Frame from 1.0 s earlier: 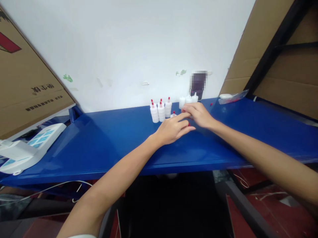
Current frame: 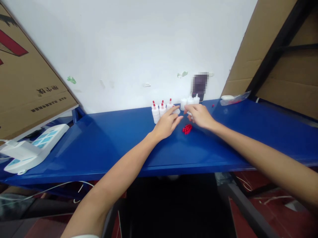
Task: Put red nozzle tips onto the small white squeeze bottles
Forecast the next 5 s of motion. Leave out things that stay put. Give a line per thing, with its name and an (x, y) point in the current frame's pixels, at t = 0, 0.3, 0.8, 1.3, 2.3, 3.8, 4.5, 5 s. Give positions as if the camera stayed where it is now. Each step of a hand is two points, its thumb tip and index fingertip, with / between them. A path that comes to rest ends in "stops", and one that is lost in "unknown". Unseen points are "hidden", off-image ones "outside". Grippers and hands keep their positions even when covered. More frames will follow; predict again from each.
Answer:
small white squeeze bottle with red tip: (176, 113) (175, 114) hidden hidden (177, 122) (180, 125) (180, 125) (177, 122)
right hand: (185, 106)/(185, 115) (184, 109)/(187, 118) (186, 110)/(189, 119) (185, 111)/(188, 121) (180, 120)/(176, 113) (179, 118)/(179, 118) (181, 120)/(181, 119) (181, 113)/(183, 112)

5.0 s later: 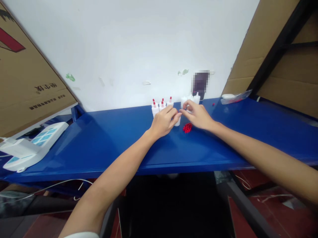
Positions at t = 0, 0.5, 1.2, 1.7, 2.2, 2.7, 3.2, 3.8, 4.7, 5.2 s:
small white squeeze bottle with red tip: (177, 120) (176, 119) (174, 117) (174, 117) (174, 117) (175, 117) (176, 116) (176, 116) (176, 116) (177, 113)
left hand: (180, 113)/(176, 119) (186, 119)/(182, 119) (185, 123)/(183, 124) (174, 116)/(172, 116) (172, 116)/(173, 117) (172, 121)/(171, 120) (171, 120)/(172, 117) (178, 125)/(181, 124) (176, 131)/(181, 130) (174, 130)/(179, 130)
right hand: (181, 111)/(183, 110) (181, 116)/(188, 121) (184, 121)/(185, 117) (182, 109)/(179, 103) (176, 109)/(176, 99) (173, 118)/(173, 112) (181, 114)/(177, 103) (176, 126)/(172, 115) (188, 103)/(185, 99) (175, 108)/(172, 103)

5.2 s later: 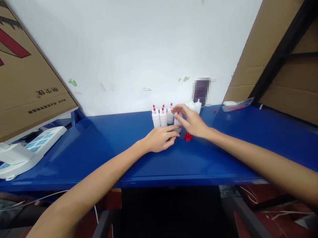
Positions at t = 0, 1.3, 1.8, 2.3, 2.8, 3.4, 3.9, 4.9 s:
small white squeeze bottle with red tip: (178, 120) (171, 117) stops
small white squeeze bottle: (191, 106) (191, 106) (191, 106) (191, 106) (191, 106) (192, 111) (193, 112) (190, 118)
left hand: (175, 138)/(180, 137) (174, 139)/(178, 137) (175, 138)/(178, 133) (174, 138)/(178, 136) (184, 145)/(188, 133) (184, 145)/(188, 135) (184, 143)/(188, 137) (181, 131)/(174, 140)
right hand: (175, 115)/(172, 109) (181, 110)/(176, 106) (206, 103)/(204, 101) (196, 108)/(195, 105) (197, 111)/(193, 103) (195, 111)/(191, 106) (192, 112)/(188, 108) (192, 112)/(187, 111)

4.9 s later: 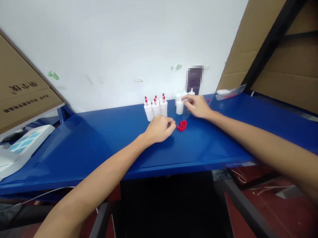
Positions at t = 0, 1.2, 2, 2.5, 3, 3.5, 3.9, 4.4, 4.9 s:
left hand: (174, 122)/(168, 132) (180, 131)/(185, 130) (180, 130)/(185, 131) (177, 132)/(181, 134) (178, 135)/(182, 132) (179, 134)/(182, 130) (179, 135)/(181, 130) (184, 136)/(173, 132) (184, 134)/(173, 136)

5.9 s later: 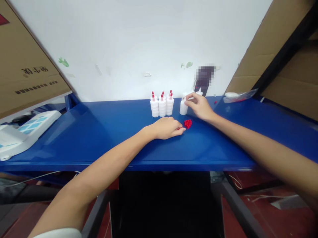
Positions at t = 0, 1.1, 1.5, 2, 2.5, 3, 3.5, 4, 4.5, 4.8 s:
small white squeeze bottle: (184, 106) (181, 109) (180, 110) (181, 111) (182, 116) (184, 120) (184, 119) (190, 109) (187, 113) (183, 118)
small bunch of red nozzle tips: hidden (168, 114) (170, 114) (176, 113) hidden hidden hidden hidden hidden hidden
left hand: (185, 130)/(174, 135) (176, 110)/(168, 119) (177, 111)/(168, 120) (179, 115)/(169, 123) (176, 121)/(172, 127) (179, 126)/(174, 129) (180, 125)/(174, 129) (165, 121)/(150, 123) (164, 114)/(152, 121) (175, 117)/(165, 124)
right hand: (184, 102)/(186, 101) (179, 107)/(175, 104) (179, 106)/(174, 109) (180, 106)/(180, 113) (173, 117)/(179, 120) (174, 125)/(186, 125) (173, 125)/(186, 125) (181, 110)/(187, 114) (176, 112)/(182, 119) (176, 114)/(182, 124)

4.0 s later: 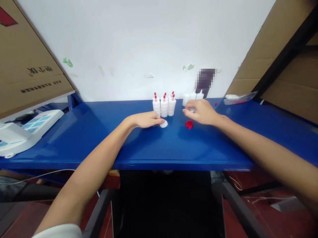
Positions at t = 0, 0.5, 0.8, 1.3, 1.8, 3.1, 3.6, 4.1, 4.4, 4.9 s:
small white squeeze bottle: (192, 110) (189, 114) (186, 119) (185, 123) (184, 123) hidden hidden (186, 120) (182, 121) hidden
left hand: (168, 121)/(153, 123) (166, 114)/(155, 121) (177, 117)/(167, 125) (183, 124)/(173, 125) (185, 128)/(174, 128) (166, 100)/(154, 112) (166, 113)/(152, 119) (176, 114)/(166, 119) (183, 126)/(174, 124) (181, 124)/(174, 124)
right hand: (183, 111)/(189, 115) (179, 113)/(184, 119) (179, 114)/(184, 125) (178, 128)/(186, 127) (176, 127)/(182, 127) (177, 113)/(181, 119) (177, 112)/(182, 120) (176, 126)/(175, 115) (174, 129)/(173, 116) (178, 125)/(174, 115)

